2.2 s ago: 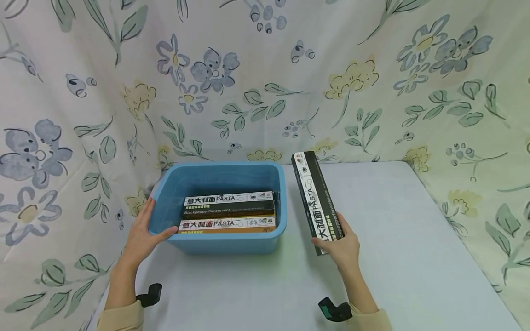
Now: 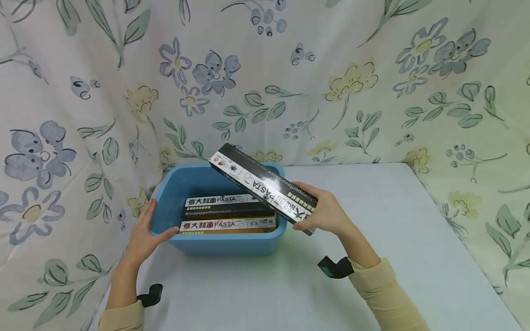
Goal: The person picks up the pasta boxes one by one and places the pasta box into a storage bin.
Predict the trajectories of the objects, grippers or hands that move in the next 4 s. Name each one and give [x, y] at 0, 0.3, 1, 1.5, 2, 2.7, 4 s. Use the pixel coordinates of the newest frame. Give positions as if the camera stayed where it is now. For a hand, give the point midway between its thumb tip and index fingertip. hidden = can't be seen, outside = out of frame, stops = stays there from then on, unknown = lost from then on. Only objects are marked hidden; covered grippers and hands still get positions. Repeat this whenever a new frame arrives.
black and white pasta box: [265, 188] [251, 190] [236, 203] [231, 209] [228, 215] [224, 218] hidden
right hand: [291, 206] [280, 205] [263, 207] [253, 211] [246, 212] [239, 214] unknown

